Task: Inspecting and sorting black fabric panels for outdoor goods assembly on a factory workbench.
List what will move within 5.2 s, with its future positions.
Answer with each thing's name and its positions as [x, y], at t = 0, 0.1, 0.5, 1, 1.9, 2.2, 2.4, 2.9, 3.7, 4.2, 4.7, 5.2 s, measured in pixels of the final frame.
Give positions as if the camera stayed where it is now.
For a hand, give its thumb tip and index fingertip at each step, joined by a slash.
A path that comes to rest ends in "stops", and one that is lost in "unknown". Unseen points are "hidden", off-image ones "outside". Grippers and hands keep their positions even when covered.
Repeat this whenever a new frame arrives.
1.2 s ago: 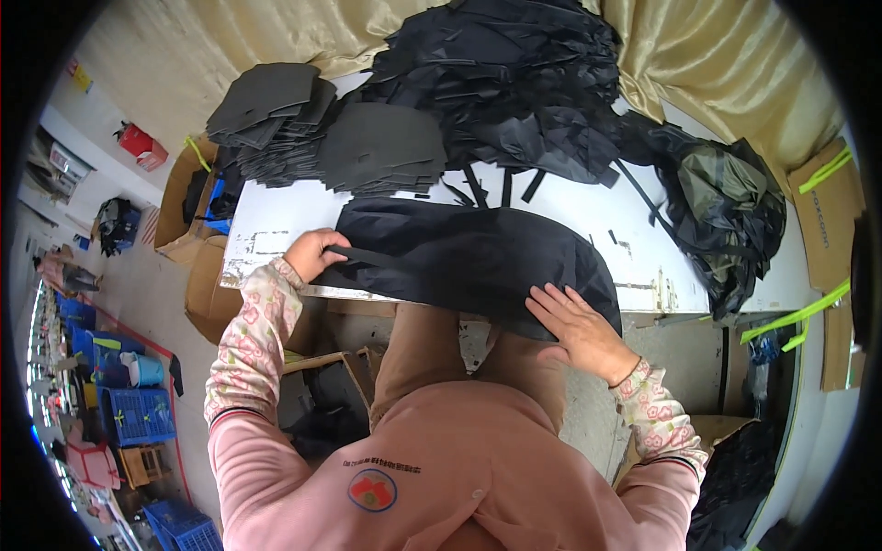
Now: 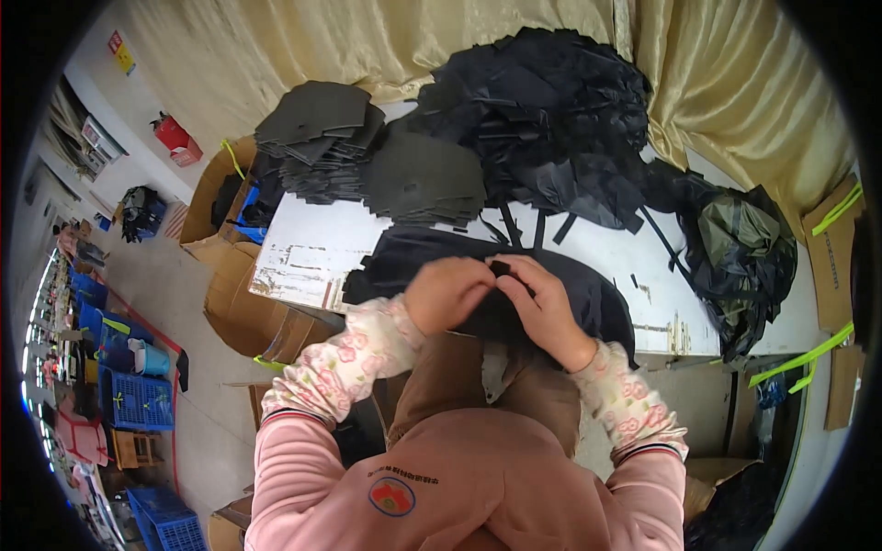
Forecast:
black fabric panels with strap: [489, 292] [490, 288] [489, 290] [494, 291] [509, 334] [485, 285] [482, 286] [491, 289] [491, 289] [491, 289] [491, 289] [474, 289]
dark grey foam panel: [425, 172] [425, 172] [423, 171] [451, 167] [530, 236] [559, 303] [570, 308] stops
left hand: [482, 289]/[484, 281] [485, 295]/[482, 281] [407, 225]/[407, 191] [422, 207]/[429, 185] [453, 275]/[460, 214] [304, 223]/[302, 211] [308, 252]/[305, 245] [528, 360]/[548, 371] [555, 345]/[565, 337] [555, 347]/[566, 338] [543, 412]/[556, 403] [534, 377]/[565, 334]
right hand: [505, 287]/[502, 266] [513, 277]/[510, 278] [504, 282]/[504, 287] [502, 266]/[504, 269] [590, 284]/[581, 258] [606, 333]/[608, 320] [612, 341]/[618, 330] [627, 336]/[627, 321] [616, 345]/[628, 331] [617, 347]/[626, 332] [632, 331]/[636, 322] [636, 315]/[620, 327]

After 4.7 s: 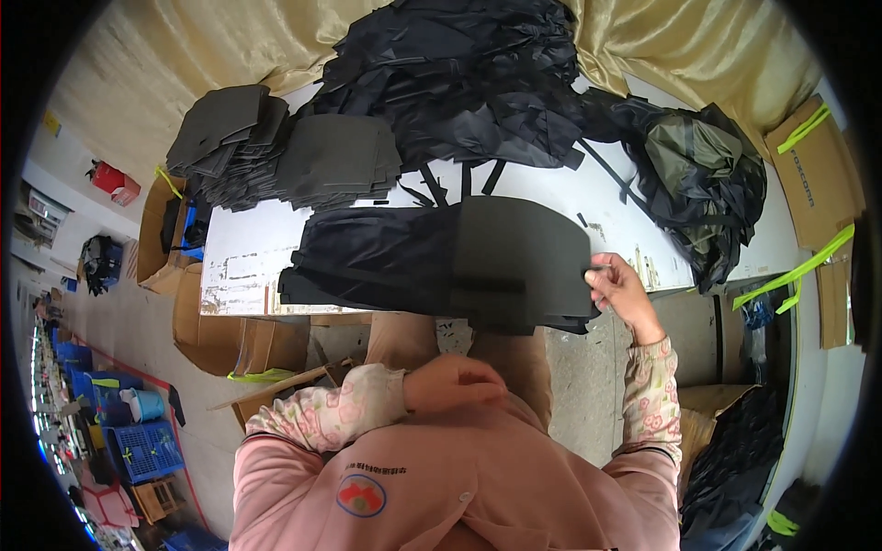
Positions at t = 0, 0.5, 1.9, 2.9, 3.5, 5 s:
black fabric panels with strap: [427, 259] [407, 261] [404, 261] [402, 261] [399, 263] [286, 385]
dark grey foam panel: [524, 259] [522, 263] [531, 259] [531, 257] [536, 251] [323, 335]
left hand: [496, 383]/[511, 370] [487, 343]/[509, 293] unknown
right hand: [588, 278]/[593, 267] [593, 259]/[579, 273] [598, 259]/[577, 259] [580, 238]/[565, 251] [600, 240]/[584, 245] [348, 327]/[340, 260]

